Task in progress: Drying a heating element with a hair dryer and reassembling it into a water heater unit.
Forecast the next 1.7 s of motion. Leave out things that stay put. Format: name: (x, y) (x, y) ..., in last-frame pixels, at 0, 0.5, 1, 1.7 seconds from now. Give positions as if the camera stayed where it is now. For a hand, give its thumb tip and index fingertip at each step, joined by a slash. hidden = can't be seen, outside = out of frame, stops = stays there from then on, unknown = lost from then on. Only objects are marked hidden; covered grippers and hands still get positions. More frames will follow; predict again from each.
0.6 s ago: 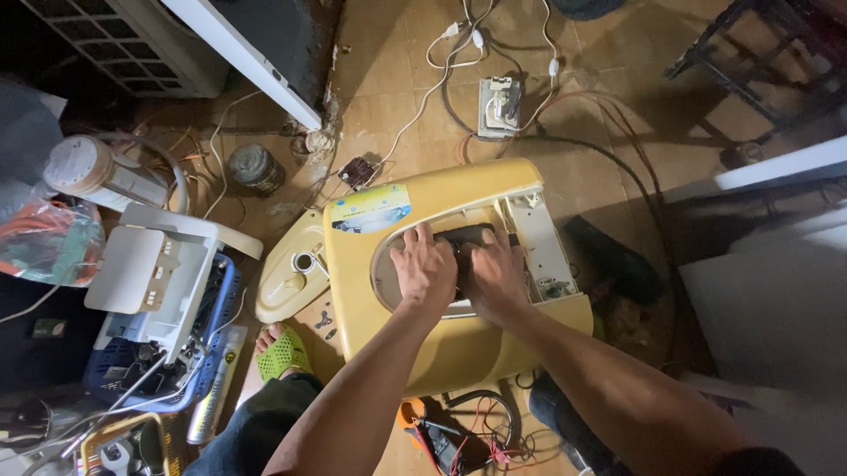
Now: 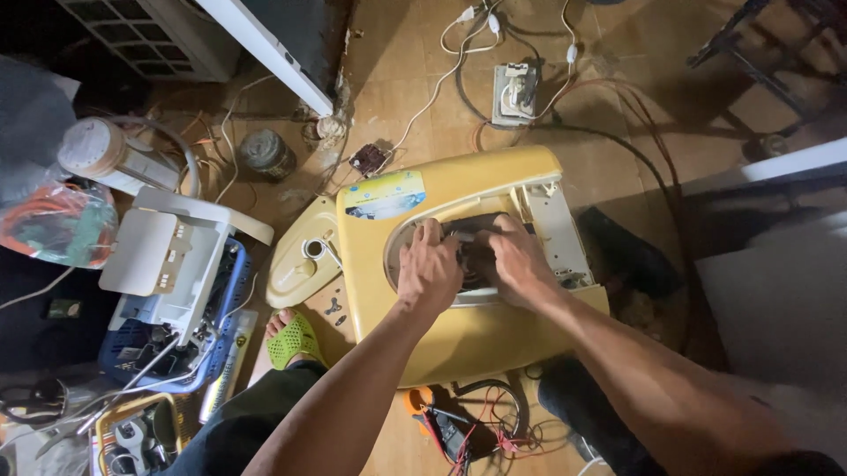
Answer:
black heating element with round metal center: (474, 253) (471, 256) (463, 257) (441, 248)
left hand: (447, 259)/(451, 254) (449, 275)/(452, 261) (448, 278)/(444, 259) (423, 270)/(414, 267)
right hand: (495, 248)/(486, 251) (496, 255)/(478, 240) (622, 224)/(621, 209) outside

